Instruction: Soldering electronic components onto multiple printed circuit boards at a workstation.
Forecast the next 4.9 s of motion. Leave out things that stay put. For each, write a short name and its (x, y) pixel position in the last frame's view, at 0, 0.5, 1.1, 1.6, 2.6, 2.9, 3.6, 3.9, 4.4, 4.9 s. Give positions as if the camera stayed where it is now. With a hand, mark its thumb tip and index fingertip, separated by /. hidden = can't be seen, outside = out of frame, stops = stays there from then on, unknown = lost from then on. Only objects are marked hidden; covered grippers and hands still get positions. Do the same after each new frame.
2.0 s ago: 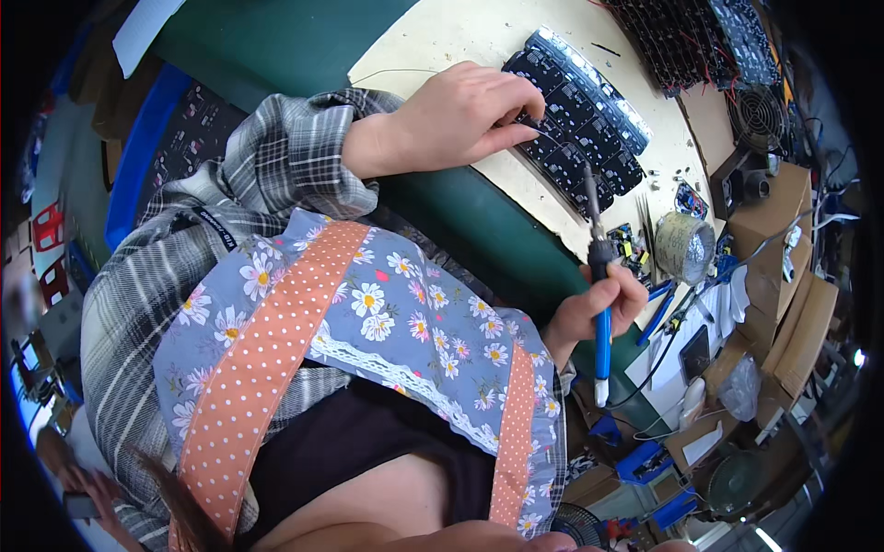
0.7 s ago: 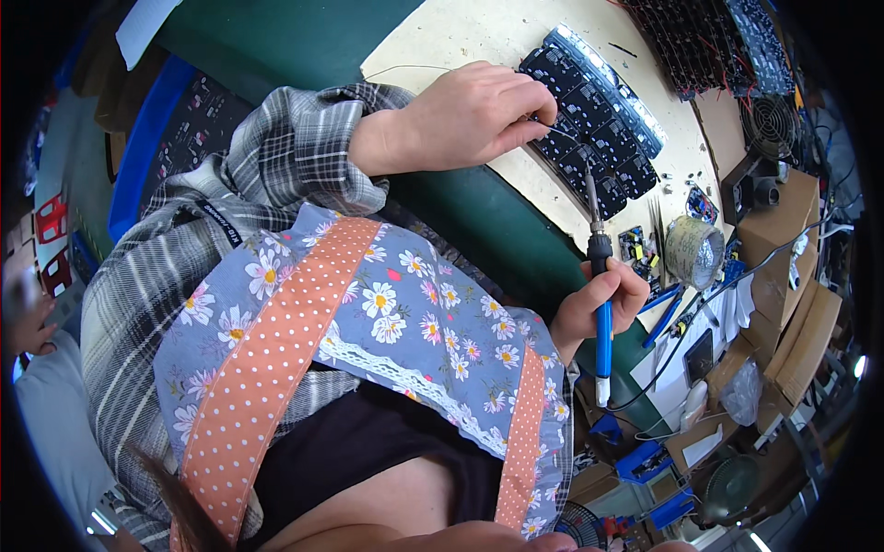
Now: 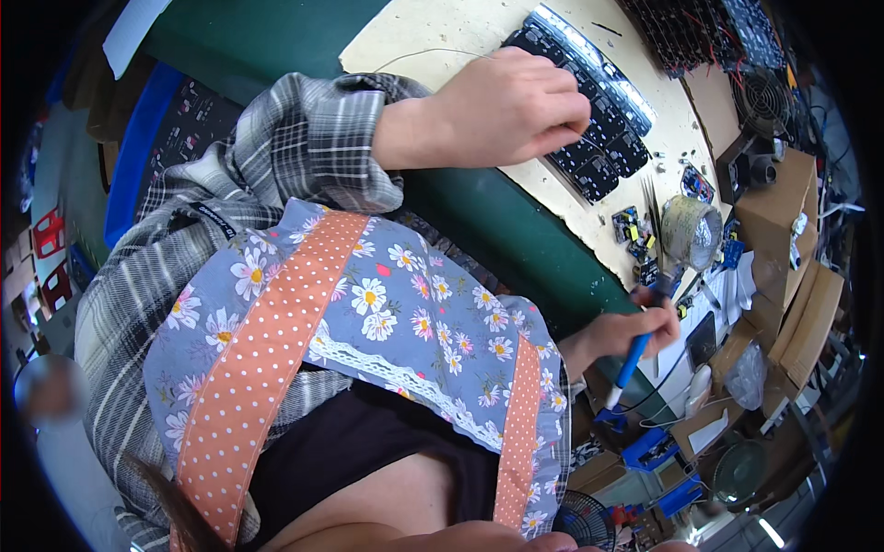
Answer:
blue-handled soldering iron: (649, 320) (616, 294) (603, 287) (601, 287) (604, 287) (603, 285) (601, 286) (599, 287) (601, 284) (623, 269)
thin solder wire: (575, 134) (599, 164) (488, 71) (487, 71) (576, 154) (495, 72) (500, 74) (499, 75) (526, 84) (428, 83)
left hand: (568, 135)/(566, 125) (585, 163)/(584, 152) (595, 167)/(594, 159) (595, 166)/(595, 161) (562, 150)/(563, 140) (594, 167)/(591, 157) (592, 166)/(590, 158) (594, 165)/(590, 160) (518, 93)/(522, 79) (461, 99)/(433, 78)
right hand: (666, 310)/(664, 302) (630, 288)/(632, 279) (606, 274)/(613, 270) (605, 274)/(611, 272) (608, 277)/(618, 269) (609, 274)/(613, 268) (605, 274)/(610, 269) (602, 272)/(607, 269) (607, 273)/(610, 267) (652, 275)/(650, 260)

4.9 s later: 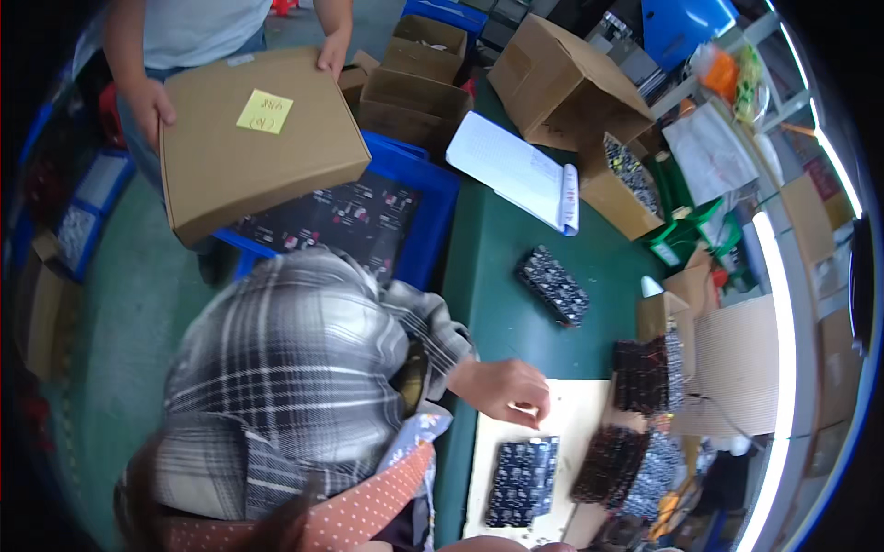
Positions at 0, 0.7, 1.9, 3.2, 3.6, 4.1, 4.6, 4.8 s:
blue-handled soldering iron: (482, 550) outside (503, 550) (504, 551) outside (488, 527) (479, 533) (485, 534)
thin solder wire: (532, 418) hidden (563, 151) hidden (533, 419) (521, 447) (517, 438) (518, 440)
left hand: (533, 432)/(535, 419) (519, 353)/(517, 346) (553, 152)/(548, 154) (588, 394)/(592, 387) (528, 416)/(530, 412) (519, 445)/(522, 440) (512, 433)/(517, 430) (515, 436)/(520, 433)
right hand: outside (506, 546)/(508, 541) (514, 547)/(515, 541) (517, 547)/(516, 540) outside (496, 529)/(491, 522) (484, 527)/(476, 521) (493, 536)/(483, 527)

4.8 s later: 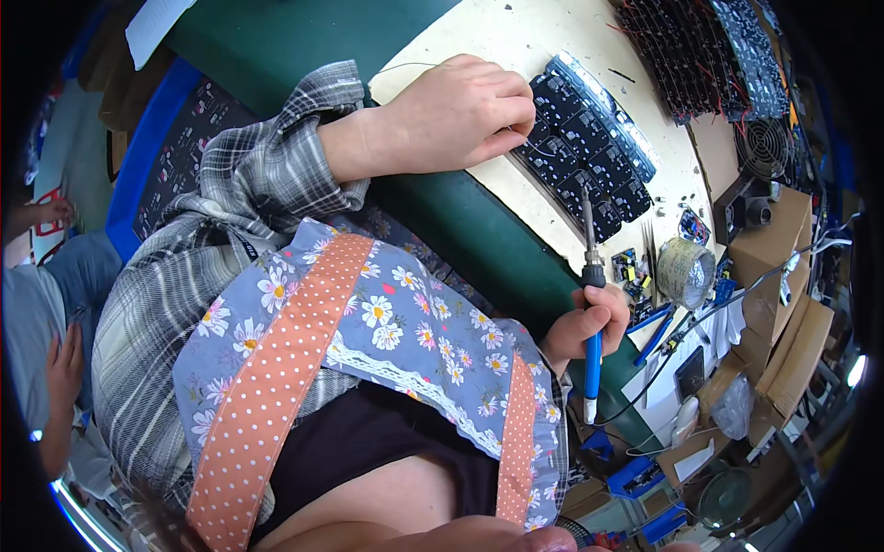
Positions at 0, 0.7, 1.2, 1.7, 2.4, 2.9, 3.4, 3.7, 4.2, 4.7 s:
blue-handled soldering iron: (594, 304) (614, 341) (596, 305) (616, 328) (634, 323) (627, 317) (632, 311) (624, 308) (619, 309) (646, 370)
thin solder wire: (525, 139) (577, 190) (559, 165) (558, 163) (509, 83) (602, 168) (631, 176) (625, 176) (624, 170) (530, 73)
left hand: (515, 137)/(515, 129) (570, 183)/(570, 175) (545, 160)/(544, 152) (543, 154)/(544, 146) (552, 187)/(614, 163) (573, 184)/(606, 162) (620, 173)/(624, 164) (621, 178)/(621, 164) (617, 182)/(622, 168) (517, 77)/(514, 61)
right hand: (603, 308)/(588, 290) (628, 347)/(614, 325) (595, 294)/(587, 285) (629, 331)/(615, 313) (640, 327)/(638, 308) (642, 314)/(629, 298) (645, 304)/(630, 290) (634, 296)/(622, 284) (627, 294)/(615, 286) (665, 368)/(660, 351)

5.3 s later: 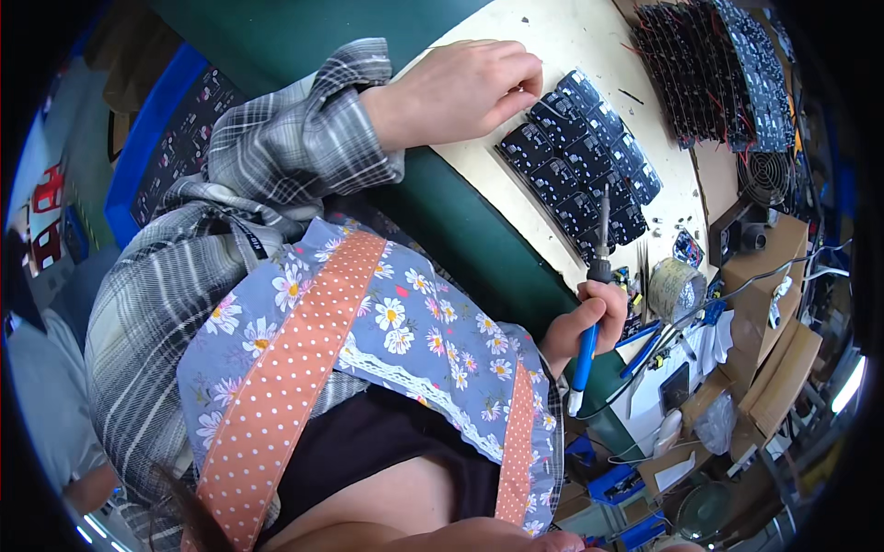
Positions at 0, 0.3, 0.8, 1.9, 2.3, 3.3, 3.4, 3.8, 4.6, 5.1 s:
blue-handled soldering iron: (595, 301) (615, 329) (625, 346) (629, 354) (630, 352) (624, 352) (625, 346) stops
thin solder wire: (533, 97) (507, 128) (510, 153) (485, 59) hidden hidden hidden hidden hidden hidden
black circuit board panel: (569, 179) (569, 179) (569, 179) (597, 135) outside outside stops
bunch of black circuit board panels: hidden hidden hidden hidden hidden (742, 85) (734, 76) (746, 67) (736, 79) (739, 79)
left hand: (530, 98)/(524, 89) (500, 128)/(495, 118) (500, 153)/(499, 146) (563, 172)/(633, 141) outside (692, 69)/(757, 65) (688, 65)/(751, 59) (700, 46)/(749, 59) (689, 49)/(751, 63) (692, 46)/(764, 69)
right hand: (600, 300)/(595, 285) (626, 332)/(613, 315) (641, 354)/(634, 331) (652, 352)/(640, 338) (650, 346)/(633, 332) (644, 351)/(627, 337) (646, 347)/(630, 331) (645, 340)/(634, 328) (648, 336)/(636, 324) (641, 344)/(630, 329)

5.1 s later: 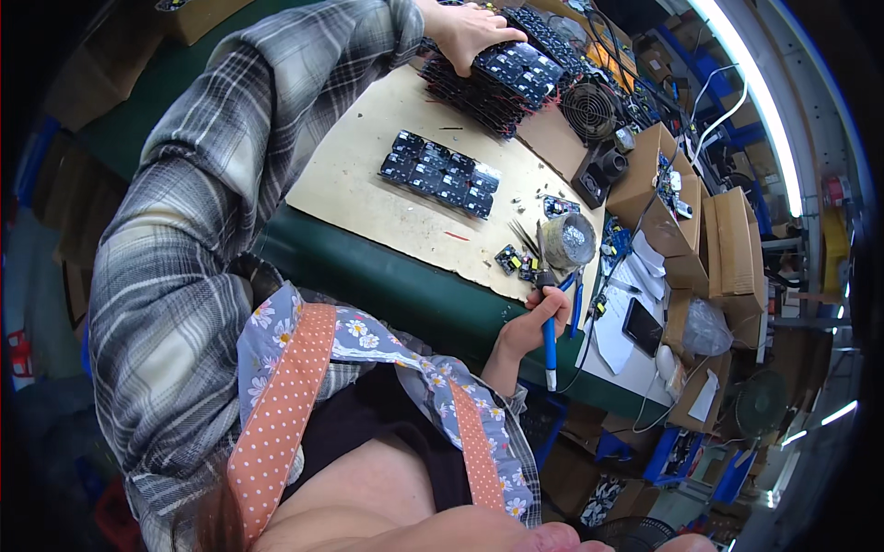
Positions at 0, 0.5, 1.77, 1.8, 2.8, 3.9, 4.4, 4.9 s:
blue-handled soldering iron: (547, 304) (558, 300) (521, 248) (520, 245) (443, 239) (453, 244) stops
thin solder wire: hidden hidden hidden hidden (403, 229) (382, 167) (382, 167) (385, 160)
bunch of black circuit board panels: (506, 62) (450, 182) (436, 203) (435, 201) (420, 190) stops
left hand: (464, 66)/(523, 39) (420, 191)/(469, 150) (382, 203)/(375, 174) (381, 199)/(374, 170) (399, 232)/(395, 224) (381, 171)/(372, 166) (380, 172)/(373, 164) (384, 168)/(377, 161)
right hand: (559, 295)/(544, 292) (576, 297)/(560, 293) (529, 248)/(528, 229) (531, 248)/(530, 230) (425, 235)/(432, 227) (440, 235)/(453, 223) stops

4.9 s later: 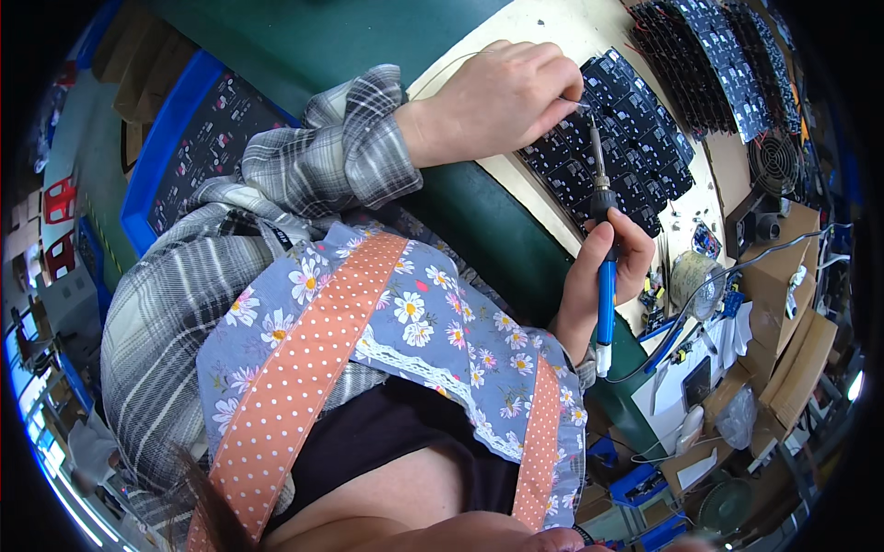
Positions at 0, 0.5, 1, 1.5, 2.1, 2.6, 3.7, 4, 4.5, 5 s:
blue-handled soldering iron: (605, 239) (608, 241) (618, 261) (666, 360) (621, 261) (619, 266) (661, 382) (645, 324) (631, 290) (630, 296)
thin solder wire: (570, 101) (577, 116) (546, 93) (576, 115) (599, 139) (585, 124) (593, 137) (619, 164) (626, 172) (615, 165)
left hand: (565, 109)/(561, 98) (567, 118)/(566, 109) (544, 99)/(531, 91) (570, 117)/(563, 106) (593, 138)/(592, 130) (578, 129)/(577, 118) (585, 136)/(582, 127) (610, 162)/(611, 155) (620, 171)/(616, 162) (614, 170)/(610, 157)
right hand: (596, 221)/(614, 214) (603, 225)/(615, 217) (618, 246)/(632, 237) (681, 355)/(684, 350) (628, 252)/(633, 247) (620, 252)/(629, 248) (675, 381)/(678, 381) (659, 318)/(660, 312) (632, 278)/(642, 276) (634, 284)/(641, 282)

